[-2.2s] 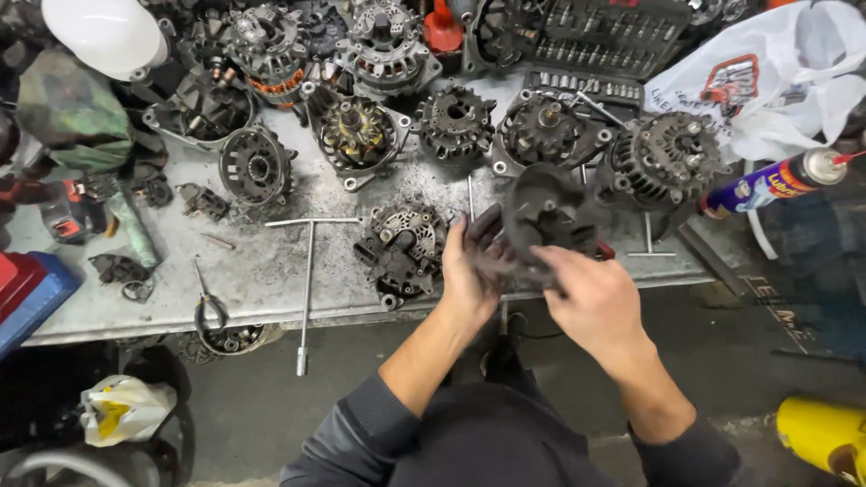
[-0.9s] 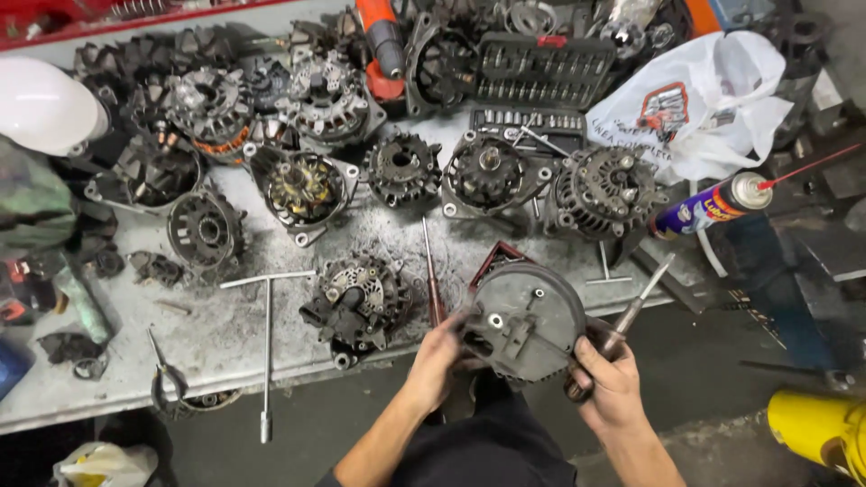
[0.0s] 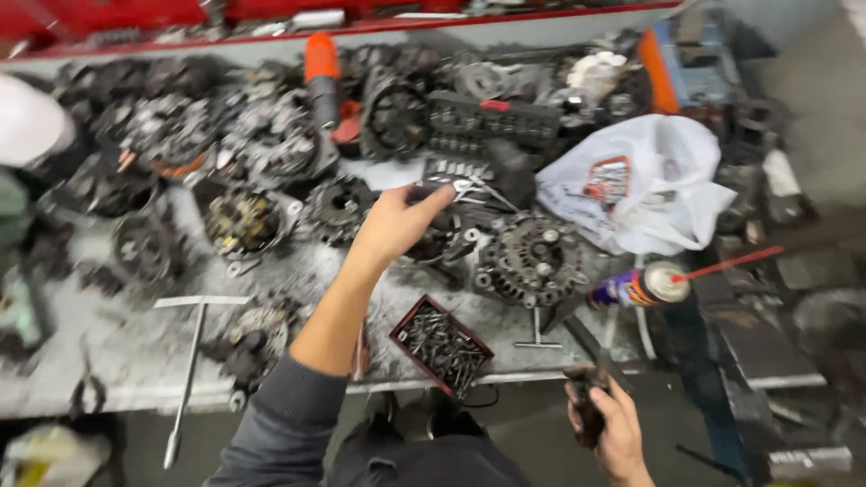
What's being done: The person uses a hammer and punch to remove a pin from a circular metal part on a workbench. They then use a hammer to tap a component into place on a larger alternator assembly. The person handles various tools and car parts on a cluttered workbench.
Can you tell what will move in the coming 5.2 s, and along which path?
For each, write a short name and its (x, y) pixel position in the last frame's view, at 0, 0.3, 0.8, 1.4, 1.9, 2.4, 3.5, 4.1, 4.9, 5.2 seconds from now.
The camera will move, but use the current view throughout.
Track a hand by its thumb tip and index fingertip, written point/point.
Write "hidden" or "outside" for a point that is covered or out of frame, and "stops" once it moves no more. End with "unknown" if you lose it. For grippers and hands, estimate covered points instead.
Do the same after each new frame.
brown-handled flat screwdriver: (595, 392) (500, 337) (487, 321) (504, 316) (455, 331) stops
red-handled screwdriver with metal cap: (361, 349) (361, 349) (361, 349) (361, 349) (361, 349) (361, 349) (361, 349) (361, 349) (361, 349) (349, 322)
alternator with black regulator: (257, 345) (257, 345) (257, 345) (257, 345) (279, 342) (301, 345) (279, 400) (266, 379) (270, 361) (261, 361)
left hand: (446, 197)/(434, 211) (249, 301)/(253, 295) (226, 403)/(159, 350) (244, 415)/(192, 332) (214, 341)/(230, 314) (231, 321)/(262, 312) (221, 409)/(254, 383) (216, 349)/(247, 325) (209, 337)/(237, 328) (186, 381)/(188, 358)
right hand: (594, 394)/(571, 372) (517, 361)/(520, 340) (513, 344)/(514, 321) (531, 349)/(542, 318) (358, 387)/(370, 360) (334, 333)/(351, 332) (321, 357)/(322, 403) (307, 360)/(312, 340) (356, 366)/(366, 332) (360, 368)/(376, 344)

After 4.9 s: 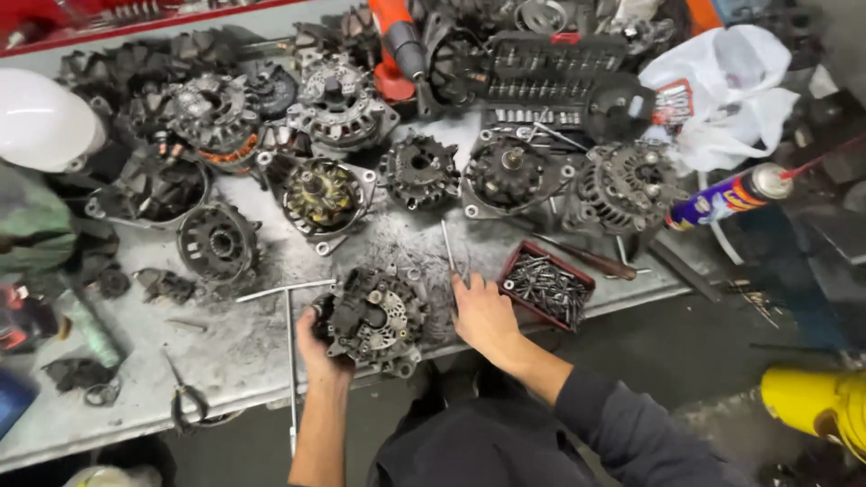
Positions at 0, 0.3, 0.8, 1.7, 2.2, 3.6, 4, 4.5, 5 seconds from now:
red-handled screwdriver with metal cap: (453, 268) (446, 271) (505, 228) (395, 302) (356, 287) (325, 237) (268, 223) (281, 241) (350, 219)
alternator with black regulator: (375, 319) (382, 314) (382, 314) (385, 304) (394, 300) (396, 305) (396, 309) (399, 297) (410, 301)
left hand: (310, 305)/(327, 296) (310, 345)/(299, 326) (384, 368)/(328, 330) (415, 334)/(346, 275) (428, 331)/(350, 272) (434, 316)/(357, 270) (434, 313)/(359, 272) (436, 313)/(349, 269) (433, 350)/(372, 257)
right hand: (459, 311)/(461, 279) (467, 312)/(477, 287) (509, 236)/(512, 193) (491, 247)/(466, 285) (435, 274)/(440, 292) (411, 222)/(409, 257) (366, 246)/(408, 257) (363, 236)/(412, 276) (453, 165)/(445, 225)

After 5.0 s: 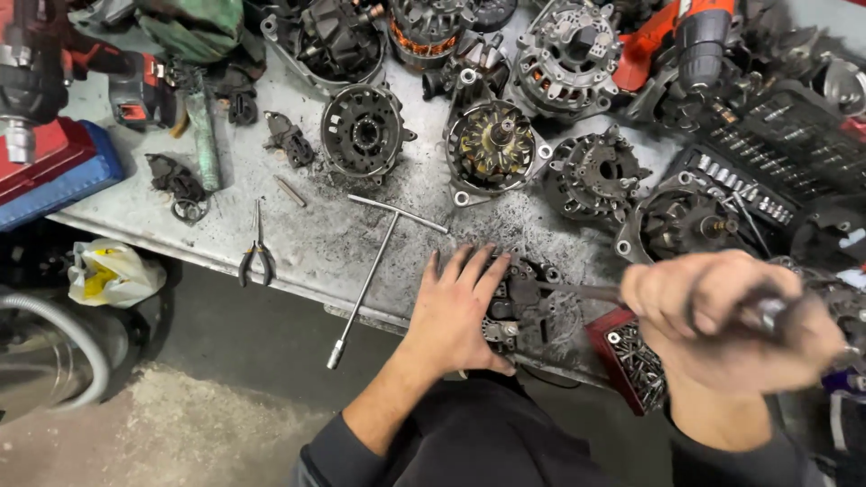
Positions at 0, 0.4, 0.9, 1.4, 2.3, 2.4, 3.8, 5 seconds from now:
red-handled screwdriver with metal cap: (649, 298) (609, 274) (581, 249) (483, 241) (596, 315) (577, 315) (578, 284) (582, 281)
alternator with black regulator: (501, 304) (501, 300) (505, 296) (496, 289) (504, 322) (501, 328) (492, 327) (489, 330)
left hand: (504, 370)/(505, 251) (503, 370)/(507, 251) (501, 355)/(500, 245) (501, 340)/(494, 244) (554, 307)/(542, 266) (546, 307)/(549, 267) (524, 294)/(528, 275) (529, 296)/(530, 262)
right hand: (814, 308)/(708, 340) (735, 262)/(666, 302) (650, 234)/(610, 243) (506, 309)/(524, 346) (571, 320)/(594, 256) (573, 323)/(579, 272) (521, 303)/(595, 216) (532, 284)/(567, 281)

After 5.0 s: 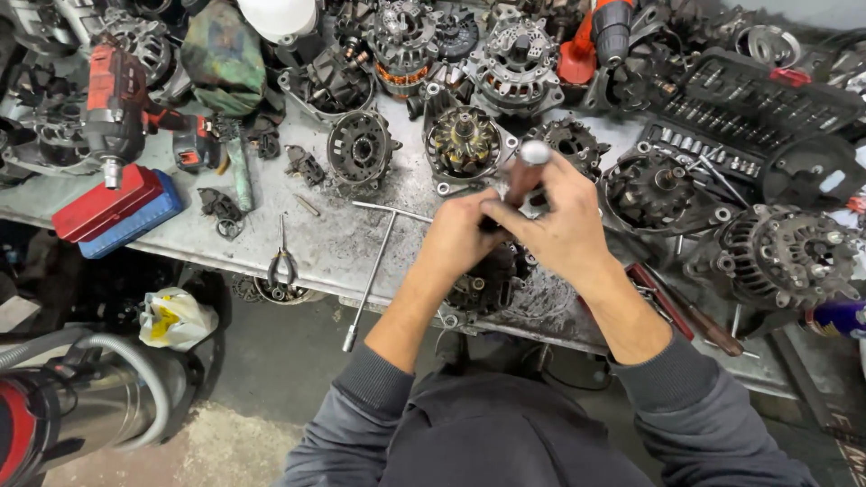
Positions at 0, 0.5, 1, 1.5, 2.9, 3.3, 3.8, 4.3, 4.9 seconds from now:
red-handled screwdriver with metal cap: (520, 185) (555, 185) (789, 260) (854, 371) (525, 222) (517, 216) (526, 222) (530, 216) (516, 176)
hammer: (807, 392) (807, 392) (807, 392) (807, 392) (807, 392) (807, 392) (799, 365) (772, 314) (673, 131)
left hand: (507, 240)/(502, 209) (490, 235)/(489, 222) (513, 265)/(514, 250) (636, 329)/(644, 302) (514, 258)/(507, 215) (558, 248)/(546, 226) (567, 225)/(546, 234) (564, 223)/(539, 237) (547, 184)/(532, 204)
right hand: (481, 196)/(507, 187) (516, 192)/(530, 177) (760, 245)/(769, 239) (822, 366)/(817, 356) (536, 233)/(492, 174) (671, 301)/(674, 266) (799, 406)/(820, 405) unknown

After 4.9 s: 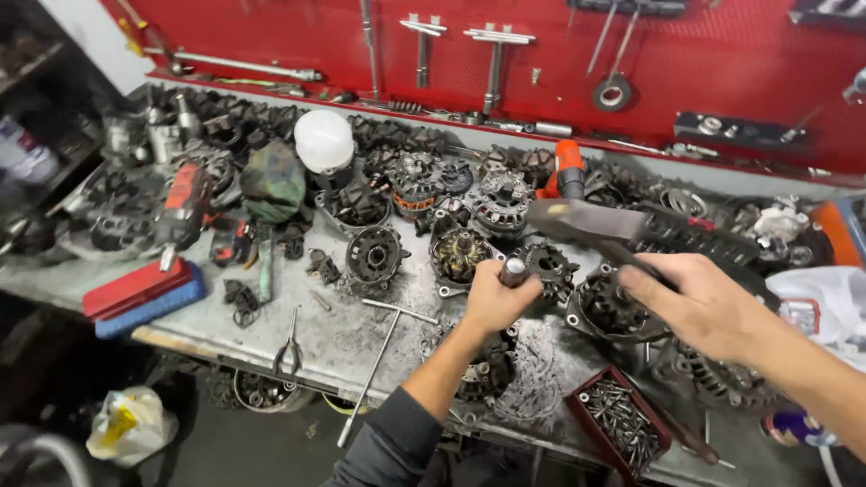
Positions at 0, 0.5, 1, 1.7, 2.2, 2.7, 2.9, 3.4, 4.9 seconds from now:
red-handled screwdriver with metal cap: (510, 277) (505, 272) (504, 275) (510, 285) (511, 278) (516, 274) (523, 273) (520, 267) (527, 262)
alternator with black regulator: (480, 365) (480, 365) (480, 365) (480, 365) (480, 365) (480, 365) (480, 365) (480, 365) (514, 326)
hammer: (609, 241) (607, 207) (639, 178) (631, 212) (620, 222) (609, 231) (605, 234) (633, 240) hidden
left hand: (533, 284)/(522, 299) (526, 274)/(514, 292) (527, 281)/(515, 300) (531, 288)/(520, 305) (532, 286)/(522, 301) (536, 276)/(522, 295) (542, 274)/(533, 290) (539, 274)/(527, 291) (537, 374)/(488, 311)
right hand: (628, 277)/(642, 303) (617, 262)/(645, 298) (620, 261)/(666, 301) (646, 279)/(669, 296) (671, 246)/(665, 256) (712, 285)/(747, 299) (631, 288)/(663, 316) (646, 298)/(669, 325) (534, 241)/(542, 268)

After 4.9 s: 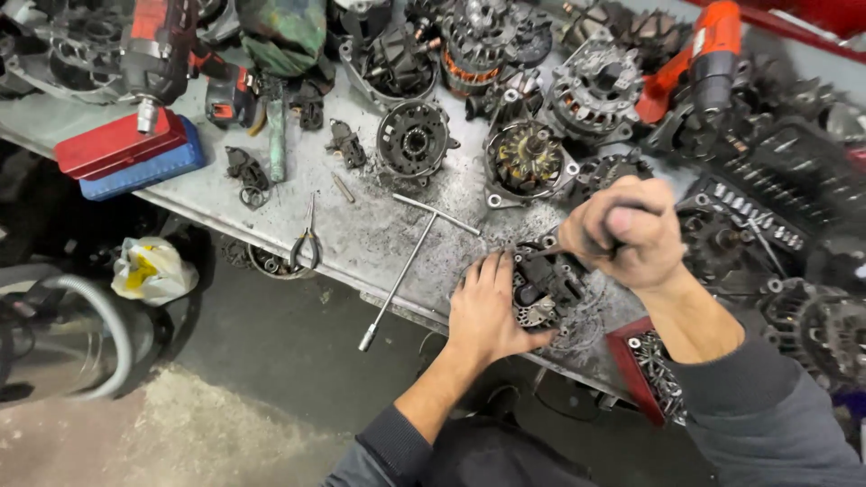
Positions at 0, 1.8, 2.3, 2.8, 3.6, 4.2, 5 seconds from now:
red-handled screwdriver with metal cap: (589, 241) hidden hidden (695, 351) (618, 309) (617, 344) hidden
alternator with black regulator: (539, 284) (518, 282) (517, 282) (538, 312) (513, 334) (520, 312) (558, 322)
left hand: (551, 337)/(508, 249) (527, 343)/(548, 294) (518, 354)/(554, 295) (538, 387)/(518, 287) (484, 399)/(445, 322) (478, 360)/(467, 300) (747, 440)/(734, 408)

